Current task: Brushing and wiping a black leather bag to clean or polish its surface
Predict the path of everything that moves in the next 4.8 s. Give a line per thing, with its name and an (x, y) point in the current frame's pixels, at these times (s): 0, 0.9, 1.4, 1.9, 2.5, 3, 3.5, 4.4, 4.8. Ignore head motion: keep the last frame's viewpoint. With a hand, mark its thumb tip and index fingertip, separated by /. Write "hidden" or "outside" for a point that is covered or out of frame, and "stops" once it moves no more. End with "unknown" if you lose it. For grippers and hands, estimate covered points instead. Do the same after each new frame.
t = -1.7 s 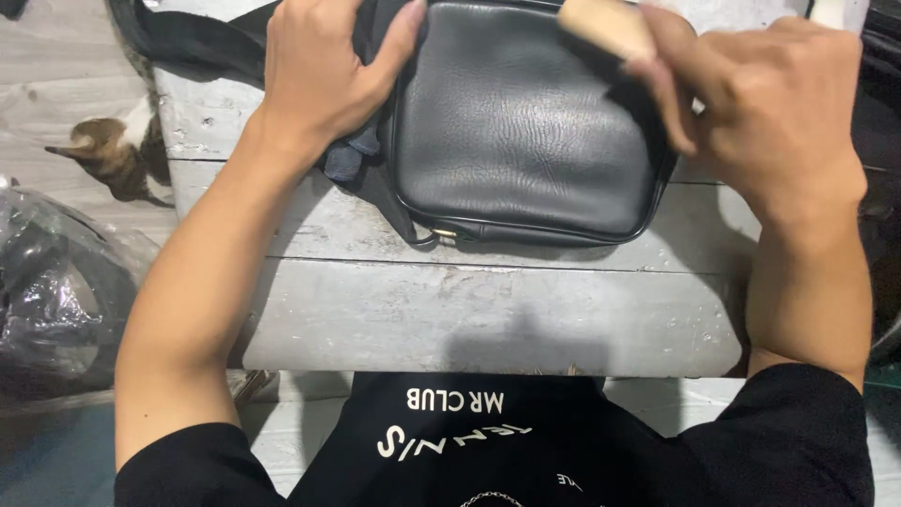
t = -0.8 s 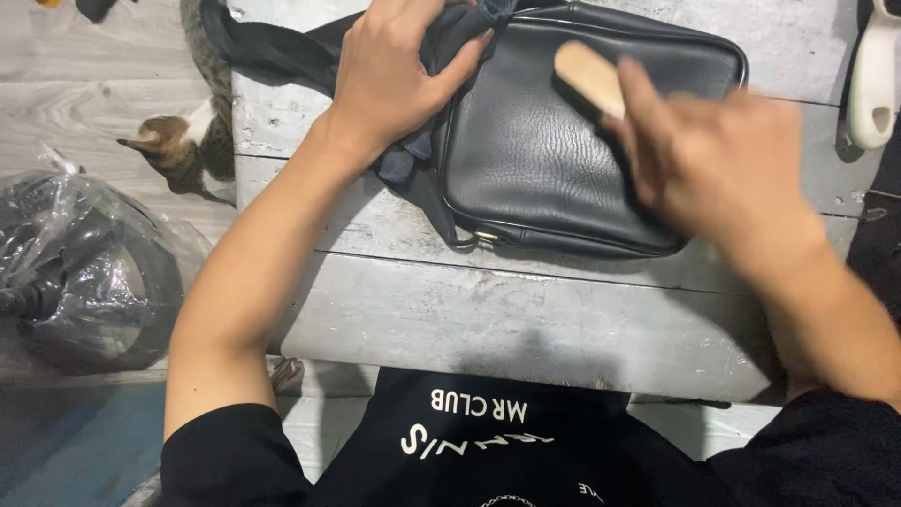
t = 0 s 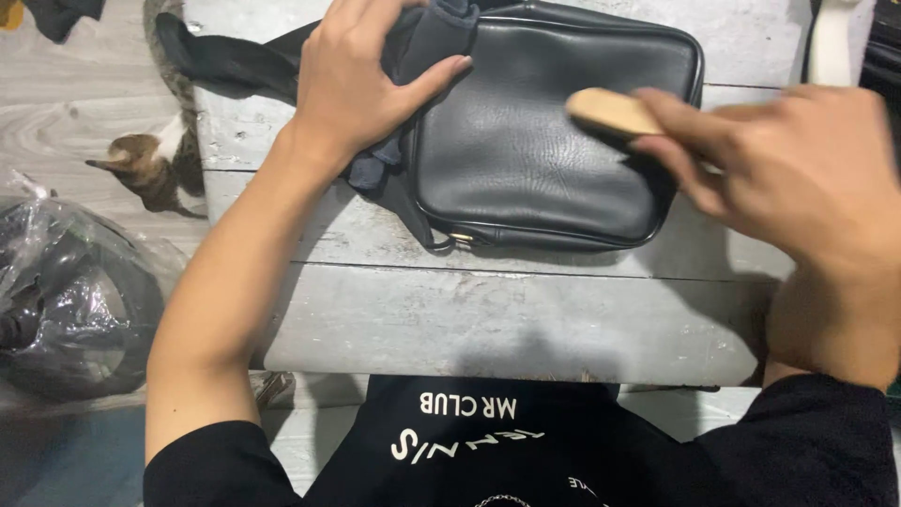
black leather bag: (553, 127) (552, 127) (554, 128) (557, 128) (552, 132) (543, 139) (534, 139) (542, 152) (538, 155)
wooden brush: (641, 120) (576, 146) (520, 208) (518, 190) (558, 108) (611, 16) (605, 19) (470, 194) (574, 112)
dark cloth: (420, 59) (421, 55) (417, 57) (414, 60) (415, 57) (459, 177) (438, 126) (401, 34) (377, 54)
right hand: (637, 154)/(642, 114) (605, 180)/(583, 120) (536, 221)/(521, 175) (530, 204)/(522, 165) (551, 144)/(554, 88) (615, 40)/outside (593, 58)/outside (492, 199)/(467, 152) (576, 148)/(572, 110)

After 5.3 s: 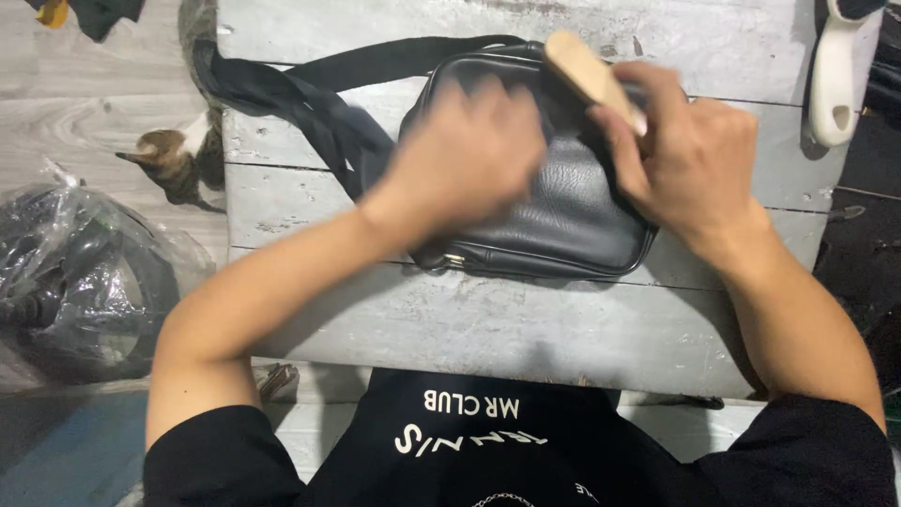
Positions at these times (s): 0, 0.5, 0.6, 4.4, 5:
black leather bag: (542, 162) (544, 164) (549, 164) (520, 122) (532, 122)
wooden brush: (605, 93) (642, 106) (574, 172) (650, 81) (649, 80)
dark cloth: (458, 176) (443, 98) (445, 93) hidden (488, 109)
left hand: (511, 123)/(508, 106) (495, 113)/(429, 65) (495, 120)/(422, 69) unknown
right hand: (603, 108)/(626, 78) (620, 135)/(680, 178) (586, 185)/(637, 214) (650, 100)/(690, 129) (646, 100)/(682, 115)

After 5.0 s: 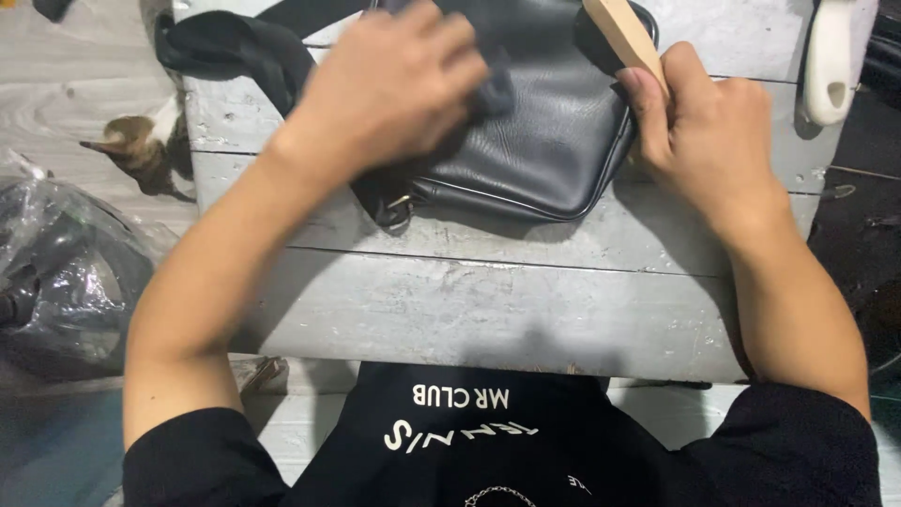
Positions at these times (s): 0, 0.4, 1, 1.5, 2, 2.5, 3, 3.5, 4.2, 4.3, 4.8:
black leather bag: (514, 101) (506, 106) (506, 92) (497, 80) (506, 82) (519, 100) (513, 117) (515, 116) (511, 118) (509, 119) (504, 123)
wooden brush: (636, 54) (657, 30) (671, 35) (648, 37) (543, 180) (540, 178) (535, 203) (559, 134) (516, 217) (546, 146) (545, 33)
dark cloth: (465, 87) (502, 99) (503, 41) (412, 38) (387, 21) (400, 35) (402, 45) (402, 43) (381, 40) (378, 41) (373, 33)
left hand: (473, 107)/(472, 86) (576, 62)/(566, 64) (595, 32)/(587, 28) (427, 57)/(418, 22) (405, 2)/outside (429, 38)/(408, 1) (427, 49)/(408, 13) (425, 44)/(409, 15) (386, 25)/(400, 11) (399, 35)/(399, 11) (405, 31)/(390, 12)
right hand: (633, 76)/(670, 91) (664, 53)/(682, 101) (639, 59)/(677, 86) (640, 66)/(678, 75) (569, 184)/(550, 149) (566, 182)/(551, 142) (537, 205)/(607, 220) (565, 155)/(622, 175) (520, 224)/(580, 235) (546, 170)/(609, 186) (525, 70)/(595, 95)

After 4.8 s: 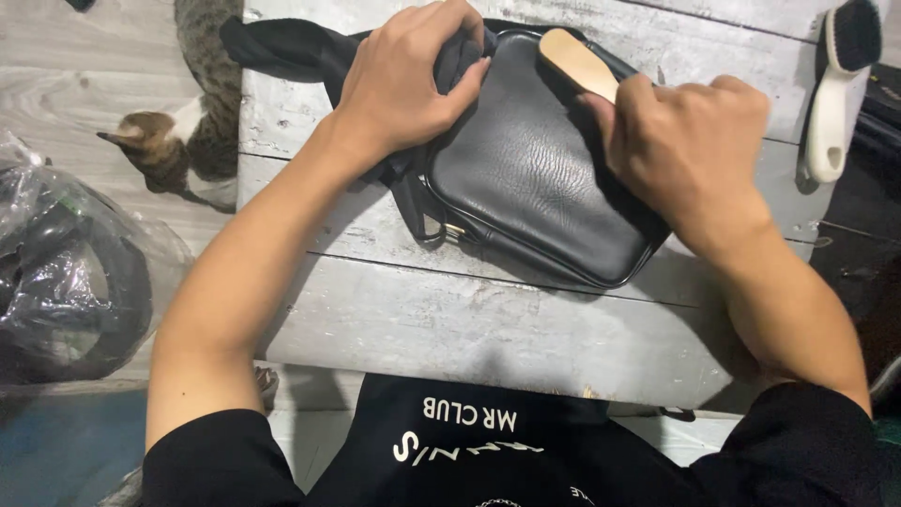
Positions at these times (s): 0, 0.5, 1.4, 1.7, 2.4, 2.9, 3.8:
wooden brush: (600, 80) (533, 143) (568, 254) (644, 177) (665, 182) (696, 158) (650, 191)
right hand: (578, 110)/(640, 138) (545, 157)/(595, 173) (590, 252)/(632, 269) (641, 195)/(696, 227) (660, 206)/(720, 231) (684, 185)/(735, 212) (651, 205)/(708, 240)

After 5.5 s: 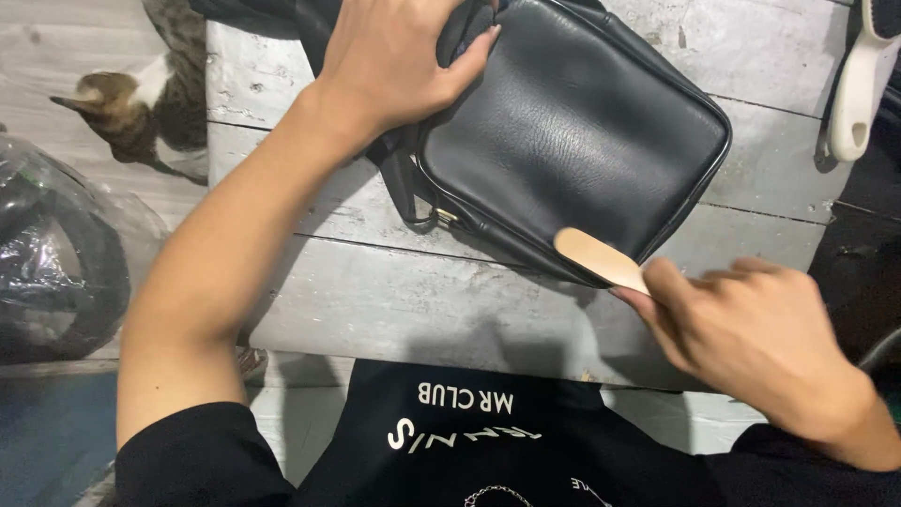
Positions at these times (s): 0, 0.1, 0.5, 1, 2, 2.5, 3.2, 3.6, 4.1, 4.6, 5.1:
wooden brush: (622, 270) (626, 269) (650, 156) (610, 190) (605, 241) (649, 211) (599, 203) (578, 210) (645, 94) (587, 140) (491, 199)
right hand: (623, 295)/(680, 298) (625, 287)/(682, 291) (636, 176)/(699, 218) (614, 208)/(667, 238) (616, 253)/(690, 276) (660, 227)/(727, 246) (616, 218)/(665, 236) (591, 213)/(653, 228) (618, 132)/(684, 170) (581, 169)/(632, 200) (500, 197)/(564, 207)

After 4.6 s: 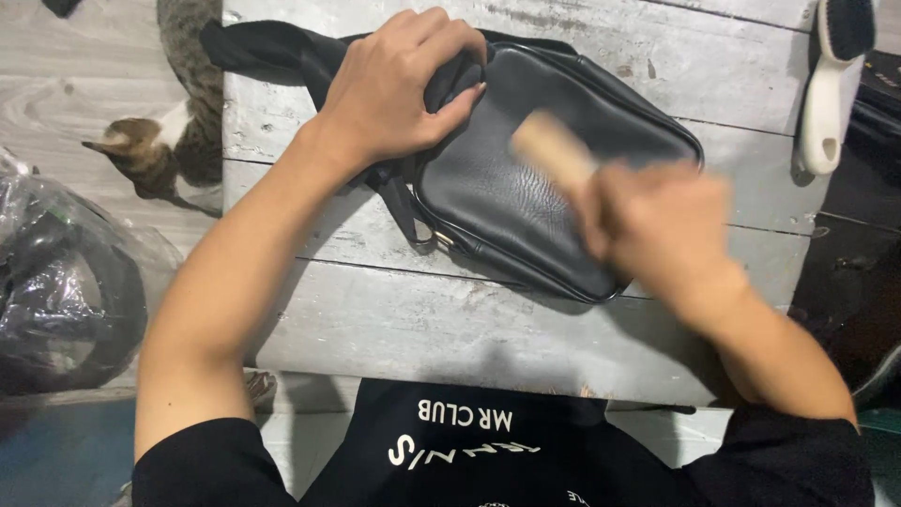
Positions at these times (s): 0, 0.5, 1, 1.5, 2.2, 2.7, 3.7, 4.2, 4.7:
wooden brush: (572, 166) (485, 222) (492, 193) (558, 83) (501, 157) (576, 94) (550, 261) (633, 147) (594, 197)
dark cloth: (450, 82) (446, 76) (436, 66) (435, 67) (438, 65) (442, 68) (444, 72) stops
left hand: (478, 88)/(473, 60) (477, 78)/(475, 55) (467, 70)/(472, 49) (465, 68)/(471, 47) (464, 70)/(472, 51) (468, 73)/(471, 53) (471, 77)/(474, 55) (466, 89)/(474, 60) (465, 89)/(473, 62)
right hand: (567, 192)/(617, 219) (493, 221)/(553, 228) (499, 198)/(559, 196) (537, 118)/(591, 142) (505, 169)/(565, 175) (556, 127)/(619, 149) (563, 263)/(627, 275) (612, 181)/(676, 208) (601, 211)/(659, 237)

